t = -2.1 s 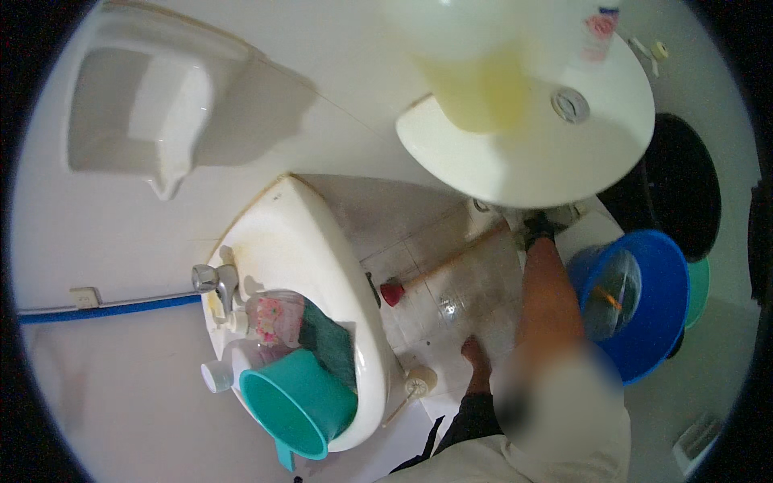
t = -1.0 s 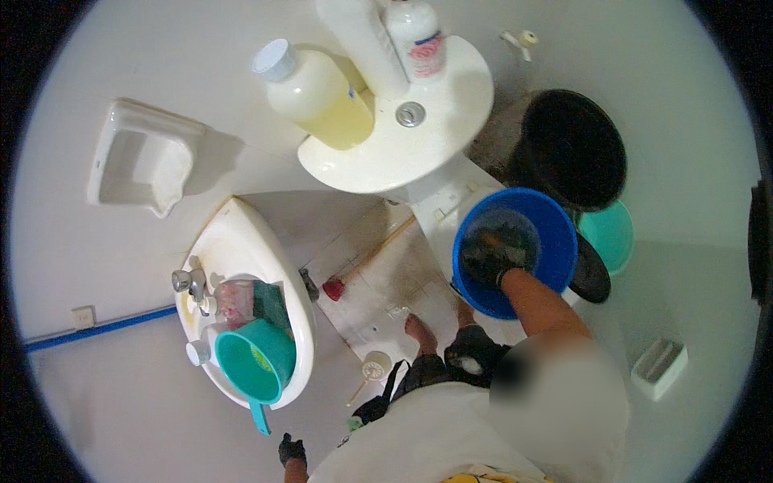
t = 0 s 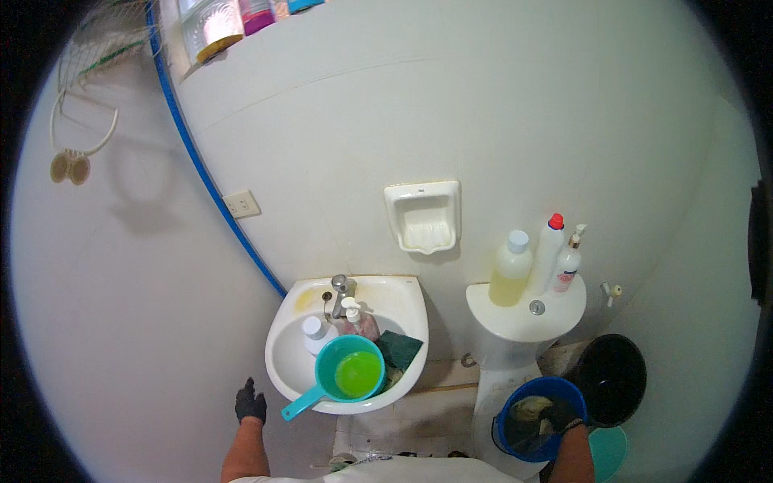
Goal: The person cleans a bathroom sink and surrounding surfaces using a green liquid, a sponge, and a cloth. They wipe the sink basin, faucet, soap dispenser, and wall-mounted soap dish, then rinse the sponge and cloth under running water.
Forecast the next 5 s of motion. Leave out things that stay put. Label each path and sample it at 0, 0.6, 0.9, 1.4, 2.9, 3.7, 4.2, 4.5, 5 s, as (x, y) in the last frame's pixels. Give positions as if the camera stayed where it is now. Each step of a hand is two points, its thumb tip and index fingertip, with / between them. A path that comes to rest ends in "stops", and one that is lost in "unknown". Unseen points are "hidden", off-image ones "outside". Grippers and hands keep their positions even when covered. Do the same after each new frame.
yellow-green cleaning cloth: (530, 414) (486, 183) (445, 48) (451, 102) (248, 151) (272, 154) (274, 232) (282, 249) (323, 230)
left hand: (261, 398)/(249, 380) (304, 365)/(302, 346) (303, 367)/(299, 348) (301, 371)/(297, 354) (311, 367)/(310, 352) stops
right hand: (538, 412)/(537, 398) (503, 171)/(511, 153) (428, 29)/(449, 10) (433, 113)/(457, 89) (263, 155)/(244, 152) (290, 162)/(267, 153) (284, 234)/(269, 229) (288, 251)/(276, 248) (328, 228)/(321, 224)

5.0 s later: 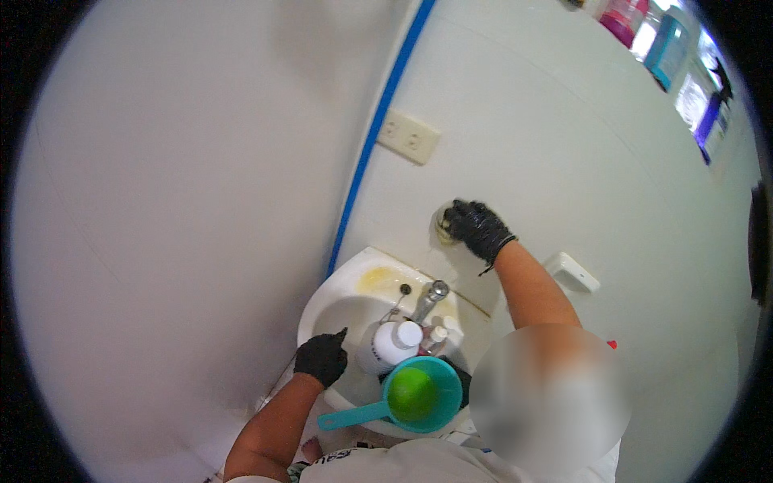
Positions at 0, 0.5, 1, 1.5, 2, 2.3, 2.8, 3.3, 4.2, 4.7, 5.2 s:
yellow-green cleaning cloth: (447, 223) (589, 101) (469, 269) (595, 140) (649, 211) (587, 282) (531, 320) (414, 265) (404, 254) (481, 307) (569, 302)
left hand: (341, 354)/(340, 332) (335, 354)/(337, 331) (337, 355)/(338, 332) (327, 351)/(331, 331) (320, 352)/(326, 331) (315, 354)/(320, 332) (321, 354)/(322, 332) (313, 358)/(314, 336) (329, 354)/(333, 335) (322, 351)/(326, 331) (316, 348)/(318, 326)
right hand: (455, 226)/(447, 215) (597, 126)/(595, 95) (477, 277)/(467, 264) (608, 158)/(600, 132) (644, 221)/(657, 201) (576, 283)/(590, 271) (538, 307)/(538, 301) (405, 264)/(411, 263) (392, 264)/(393, 259) (484, 303)/(488, 293) (569, 296)/(581, 289)

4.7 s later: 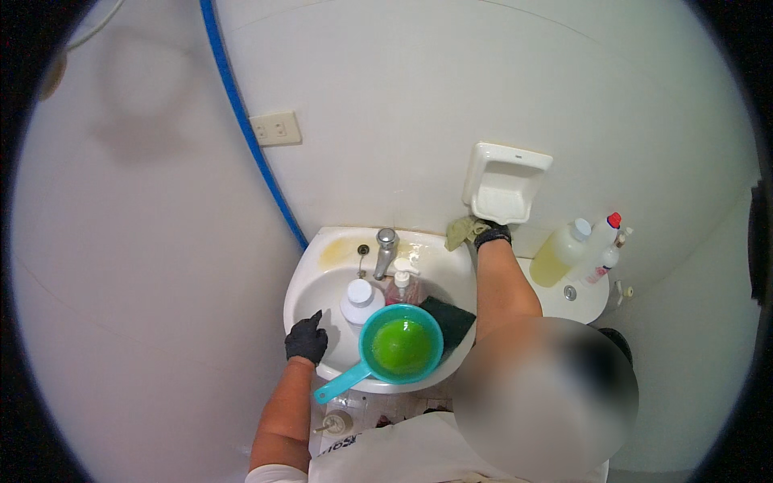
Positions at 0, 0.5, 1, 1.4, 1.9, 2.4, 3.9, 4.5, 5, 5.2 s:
yellow-green cleaning cloth: (465, 231) (550, 190) (514, 156) (482, 174) (477, 201) (493, 204) hidden hidden (541, 404) (541, 404)
white bottle with white cap: (361, 301) (361, 301) (361, 301) (361, 301) (361, 301) (361, 301) (361, 301) (366, 290) (346, 297) (334, 282)
left hand: (321, 332)/(319, 314) (319, 331)/(314, 312) (322, 331)/(318, 312) (321, 329)/(318, 311) (322, 332)/(318, 314) (326, 328)/(323, 309) (347, 375)/(323, 340) (365, 305)/(357, 260) (346, 293)/(343, 261) (312, 261)/(315, 224)
right hand: (464, 226)/(467, 214) (546, 183)/(559, 171) (510, 160)/(518, 148) (472, 191)/(467, 180) (481, 195)/(482, 188) (502, 194)/(500, 190) (554, 387)/(558, 375) (506, 358)/(510, 341) (552, 422)/(561, 410) (565, 411)/(573, 399)

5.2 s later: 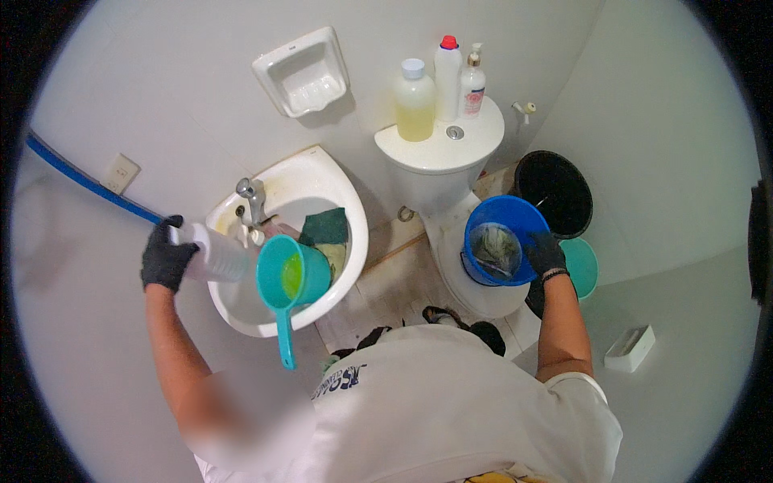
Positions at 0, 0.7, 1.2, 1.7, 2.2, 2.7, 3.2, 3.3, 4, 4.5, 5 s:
white bottle with white cap: (213, 254) (441, 165) (481, 199) (485, 194) (486, 194) (484, 194) (466, 206) stops
blue plastic bucket: (505, 240) (492, 255) (500, 285) (499, 282) (498, 282) (496, 282) (500, 278) (501, 278) (503, 251) (505, 244) (505, 244)
left hand: (192, 250)/(177, 221) (416, 174)/(405, 137) (477, 209)/(476, 191) (481, 203)/(481, 184) (484, 198)/(483, 180) (478, 200)/(480, 184) (460, 213)/(462, 194) (459, 214)/(462, 193) (455, 198)/(463, 185) (271, 246)/(252, 234) (277, 229)/(273, 233)
right hand: (524, 248)/(527, 233) (529, 263)/(532, 257) (531, 308)/(535, 303) (531, 304)/(535, 302) (528, 300)/(536, 303) (527, 303)/(534, 302) (531, 300)/(536, 296) (531, 298)/(536, 295) (533, 267)/(532, 262) (512, 211)/(512, 186) (394, 272)/(384, 245)

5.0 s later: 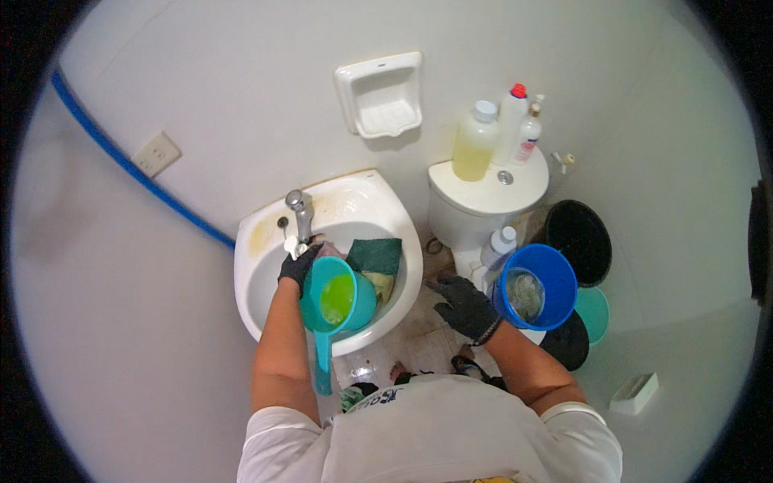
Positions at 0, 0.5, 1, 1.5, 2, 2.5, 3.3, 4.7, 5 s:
teal plastic dipper: (337, 297) (337, 297) (337, 297) (337, 297) (337, 297) (301, 288) (353, 198) (600, 277) (608, 266)
pink soap pump bottle: (319, 251) (268, 259) (465, 177) (526, 169) (530, 162) stops
green scouring pad and yellowish rag bunch: (376, 264) (376, 264) (376, 264) (376, 264) (376, 264) (376, 264) (376, 264) (369, 232) (523, 264)
left hand: (315, 248)/(306, 251) (256, 241)/(243, 238) (466, 147)/(448, 132) (544, 155)/(518, 144) (489, 196)/(478, 164) (261, 319)/(260, 309) (291, 243)/(287, 204) (369, 210)/(373, 196) (531, 245)/(530, 248)
right hand: (439, 308)/(431, 281) (530, 308)/(531, 284) (551, 292)/(553, 276) (573, 309)/(576, 295) (576, 289)/(576, 281) (506, 272)/(500, 250) (391, 245)/(396, 224) (596, 301)/(600, 298) (605, 293)/(607, 289)

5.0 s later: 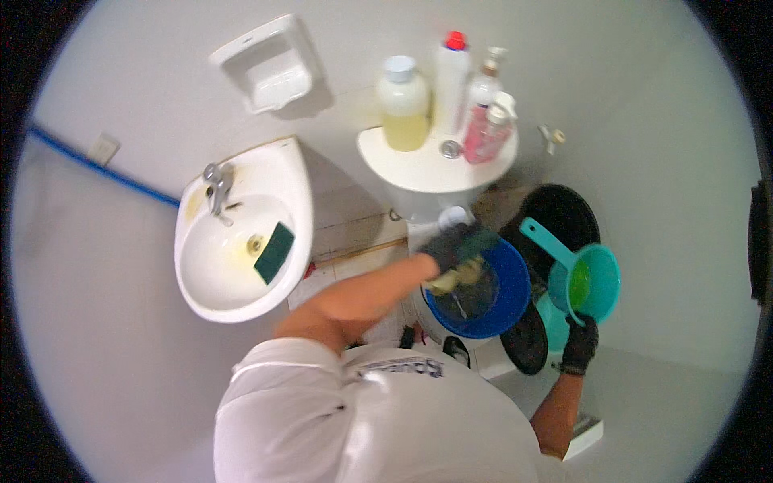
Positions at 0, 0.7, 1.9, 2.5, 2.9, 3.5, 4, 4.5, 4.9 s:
teal plastic dipper: (586, 284) (568, 272) (490, 316) (456, 241) (452, 236) (331, 202) (246, 259) stops
green scouring pad and yellowish rag bunch: (465, 262) (462, 295) (462, 295) (462, 295) (462, 295) (462, 295) (462, 295) (462, 295) hidden
dark green scouring pad: (274, 252) (302, 218) (317, 278) (212, 265) (296, 283) (212, 265) (248, 249) (269, 248) hidden
left hand: (481, 240)/(484, 242) (298, 230)/(299, 210) (306, 274)/(305, 275) (233, 294)/(229, 282) (314, 306)/(305, 274) (196, 285)/(199, 263) (247, 266)/(255, 253) (252, 281)/(243, 250) (250, 280)/(236, 248)
right hand: (569, 319)/(574, 315) (558, 312)/(563, 309) (476, 352)/(482, 357) (468, 288)/(478, 277) (471, 282)/(478, 269) (369, 248)/(375, 232) (272, 290)/(278, 271) (286, 279)/(284, 261) (240, 264)/(249, 251)

